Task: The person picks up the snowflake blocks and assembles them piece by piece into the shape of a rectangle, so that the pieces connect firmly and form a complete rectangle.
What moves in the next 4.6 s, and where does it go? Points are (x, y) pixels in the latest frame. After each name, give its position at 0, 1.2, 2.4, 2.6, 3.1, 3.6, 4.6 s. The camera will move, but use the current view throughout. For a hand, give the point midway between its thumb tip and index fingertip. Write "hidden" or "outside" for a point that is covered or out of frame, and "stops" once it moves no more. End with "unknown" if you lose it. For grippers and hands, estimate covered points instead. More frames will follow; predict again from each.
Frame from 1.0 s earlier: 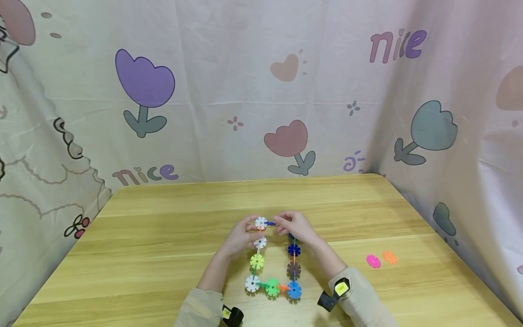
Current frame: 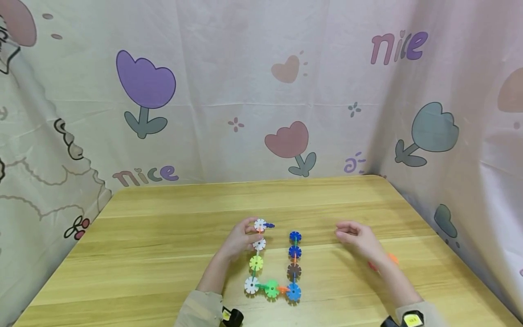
pink snowflake block: (372, 266) (374, 263) (357, 244) (345, 237) (309, 225) (284, 222) (277, 224)
right hand: (333, 232) (370, 264) (350, 246) (338, 239) (302, 228) (278, 223) (269, 226)

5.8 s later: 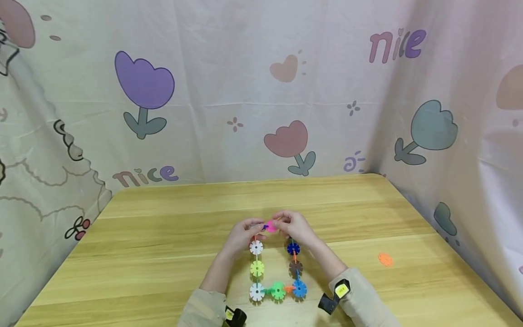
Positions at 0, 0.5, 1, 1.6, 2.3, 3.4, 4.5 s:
orange snowflake block: (385, 259) (385, 259) (385, 259) (385, 259) (384, 259) (336, 235) (283, 226)
right hand: (267, 223) (300, 220) (350, 228) (390, 248) (379, 259) (332, 235) (278, 224)

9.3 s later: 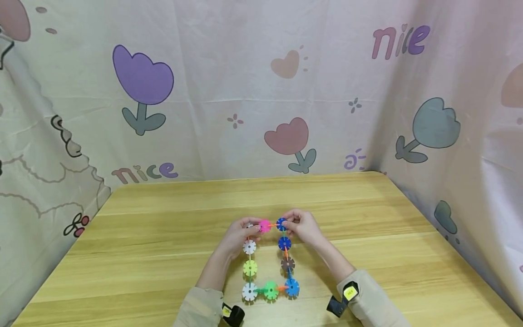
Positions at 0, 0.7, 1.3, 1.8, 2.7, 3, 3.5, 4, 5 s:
multicolored snowflake block frame: (268, 258) (269, 257) (268, 256) (266, 255) (268, 246) (270, 245) (270, 242) (269, 238) (268, 237)
pink snowflake block: (265, 226) (264, 225) (263, 224) (261, 224) (252, 223) (249, 226) (246, 228) (244, 232) (241, 237)
orange snowflake block: (273, 224) (273, 224) (272, 224) (270, 223) (257, 217) (254, 219) (249, 221) (245, 225) (241, 228)
left hand: (257, 226) (256, 226) (253, 224) (251, 223) (242, 225) (240, 228) (238, 231) (240, 235) (236, 240)
right hand: (278, 225) (281, 224) (294, 271) (291, 291) (297, 251) (297, 242) (292, 240) (290, 225) (286, 223)

